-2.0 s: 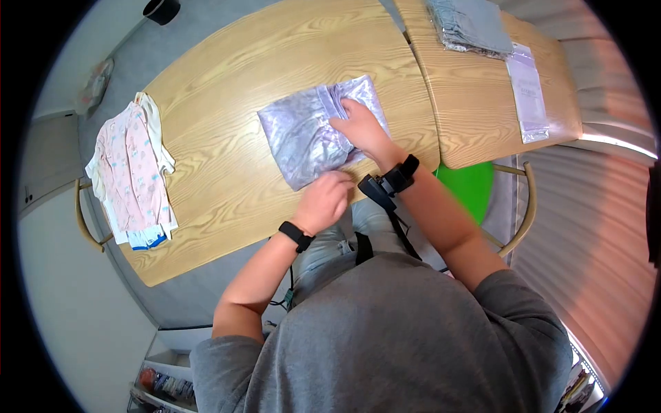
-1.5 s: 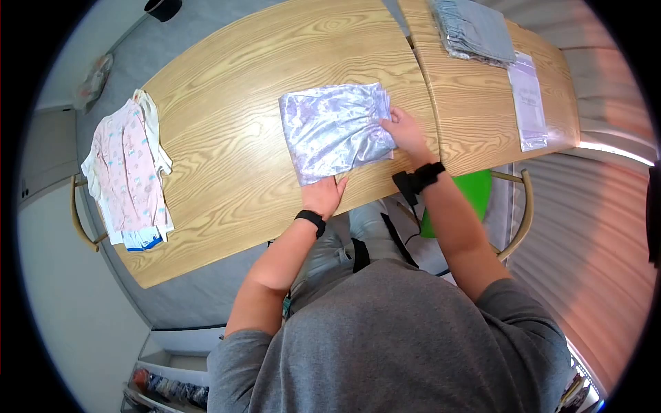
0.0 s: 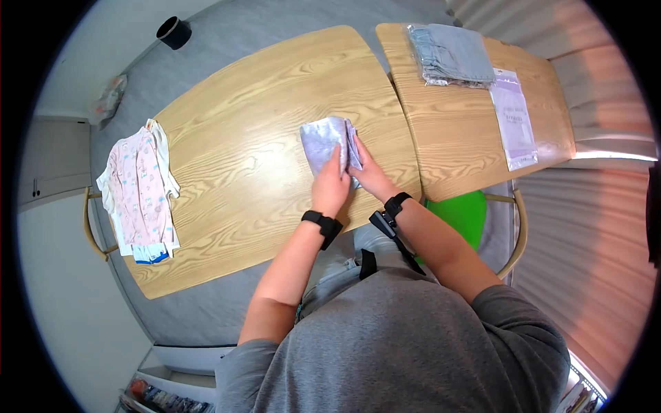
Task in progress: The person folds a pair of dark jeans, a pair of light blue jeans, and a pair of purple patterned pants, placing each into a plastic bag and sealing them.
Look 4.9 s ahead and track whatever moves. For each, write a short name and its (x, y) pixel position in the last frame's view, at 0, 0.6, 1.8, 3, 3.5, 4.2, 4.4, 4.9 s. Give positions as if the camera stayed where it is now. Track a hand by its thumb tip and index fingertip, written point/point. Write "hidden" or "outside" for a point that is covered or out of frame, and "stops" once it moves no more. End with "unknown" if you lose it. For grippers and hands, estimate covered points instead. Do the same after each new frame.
purple patterned satin pants: (330, 150) (340, 147) (353, 142) (317, 215) stops
frosted SDIBANNY zip bag: (514, 127) (514, 127) (521, 105) (233, 190) (250, 214) (264, 206) (262, 205) (255, 204)
left hand: (342, 170)/(335, 144) (363, 172)/(343, 148) (366, 176)/(339, 147) (222, 220)/(219, 222) (270, 215)/(255, 208) (275, 209)/(265, 201) (269, 209)/(261, 205) (210, 223)/(192, 216)
right hand: (348, 165)/(353, 132) (369, 155)/(367, 143) (516, 109)/(512, 105) (285, 188)/(278, 178) (270, 208)/(258, 205) (273, 202)/(263, 201) (274, 202)/(269, 196) (300, 170)/(300, 151)

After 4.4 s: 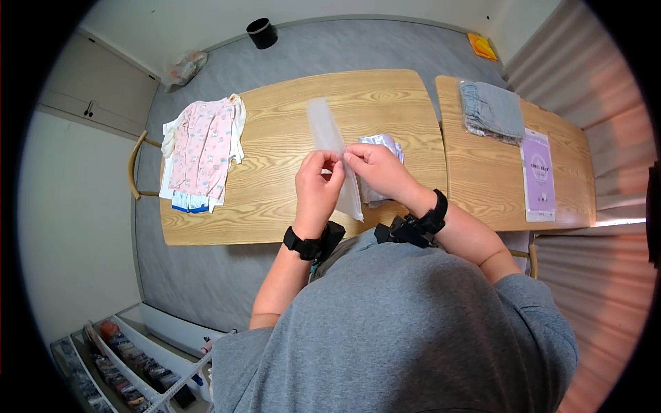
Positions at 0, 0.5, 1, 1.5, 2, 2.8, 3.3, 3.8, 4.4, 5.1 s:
purple patterned satin pants: (382, 157) (382, 157) (378, 165) (375, 166) (388, 162) (358, 197) (357, 197) (358, 198) (362, 203) (348, 178)
frosted SDIBANNY zip bag: (337, 155) (331, 154) (313, 178) (315, 183) (309, 183) (306, 178) (312, 172) (307, 175) (313, 174) (326, 168)
left hand: (339, 160)/(335, 156) (294, 155)/(285, 144) (338, 176)/(339, 168) (337, 189)/(339, 179) (330, 192)/(334, 178) (332, 202)/(331, 181) (335, 202)/(334, 177) (336, 194)/(329, 169) (342, 190)/(342, 170) (344, 208)/(345, 184)
right hand: (345, 155)/(341, 154) (365, 148)/(369, 134) (367, 167)/(377, 157) (377, 168)/(381, 167) (394, 164)/(394, 151) (368, 199)/(362, 182) (362, 192)/(345, 178) (359, 192)/(348, 186) (357, 194)/(358, 196) (357, 180)/(355, 168)

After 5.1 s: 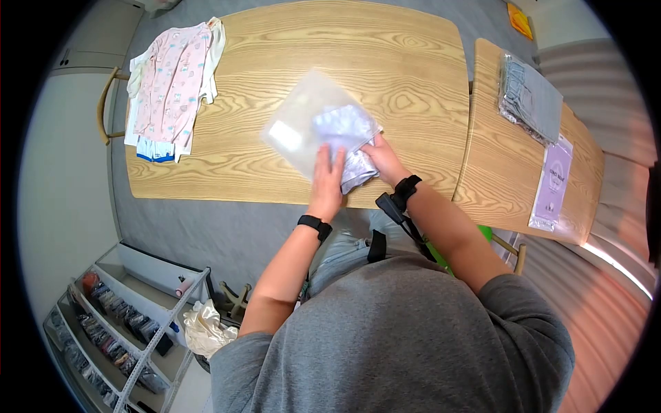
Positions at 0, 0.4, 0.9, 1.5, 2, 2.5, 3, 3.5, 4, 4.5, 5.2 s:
purple patterned satin pants: (347, 144) (341, 139) (336, 119) (333, 122) (320, 125) (321, 126) (340, 138) (347, 167) (366, 145) (397, 185) (399, 190)
frosted SDIBANNY zip bag: (319, 124) (322, 119) (325, 115) (344, 134) (333, 138) (329, 142) (339, 144) (348, 158) (365, 134) (405, 150) (403, 149)
left hand: (336, 176)/(341, 149) (317, 168)/(303, 165) (329, 171)/(322, 174) (351, 187)/(344, 188) (342, 193)/(336, 193) (314, 187)/(313, 196) (286, 162)/(289, 170) (294, 150)/(295, 161) (284, 156)/(271, 100) (339, 95)/(346, 93) (330, 124)/(330, 117)
right hand: (358, 143)/(357, 125) (348, 152)/(347, 134) (340, 136)/(341, 122) (328, 152)/(323, 155) (325, 151)/(322, 148) (375, 185)/(374, 180) (388, 138)/(384, 111) (385, 145)/(382, 122) (420, 130)/(408, 121) (480, 137)/(463, 121) (466, 145)/(450, 136)

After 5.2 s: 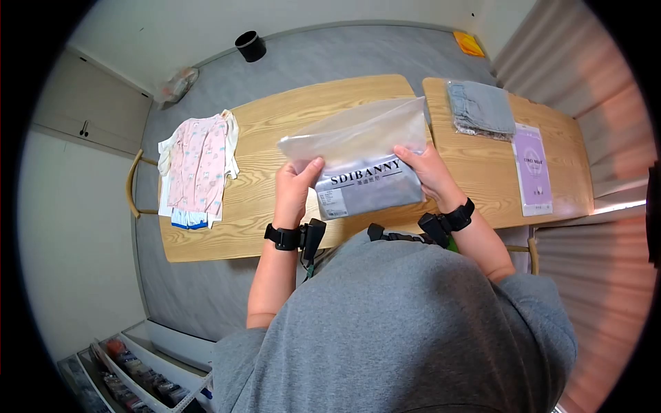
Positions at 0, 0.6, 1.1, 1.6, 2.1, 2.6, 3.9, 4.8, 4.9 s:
purple patterned satin pants: (368, 189) (349, 175) (363, 203) (357, 183) (349, 194) (359, 194) (354, 178) stops
frosted SDIBANNY zip bag: (360, 161) (356, 160) (377, 184) (357, 170) (351, 179) (351, 178) (346, 169) (350, 174) (350, 174)
left hand: (317, 158)/(316, 156) (322, 155)/(322, 154) (334, 168)/(333, 165) (318, 167)/(316, 168) (309, 168)/(310, 168) (300, 173)/(301, 173) (347, 171)/(333, 151) unknown
right hand: (397, 145)/(389, 146) (414, 140)/(418, 125) (348, 164)/(345, 154) (389, 149)/(390, 143) (395, 163)/(391, 144) (383, 162)/(380, 163) (350, 159)/(347, 149) (341, 147)/(342, 145) (342, 145)/(343, 143)

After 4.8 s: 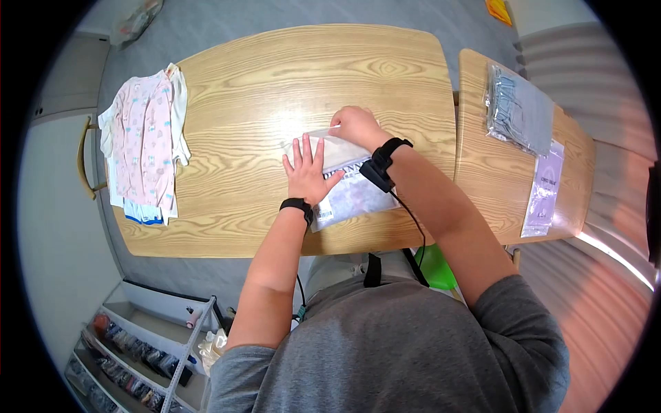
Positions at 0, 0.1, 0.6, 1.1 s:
right hand: (333, 131)/(335, 125) (335, 128)/(337, 124) (376, 132)/(383, 129) (378, 172)/(379, 168)

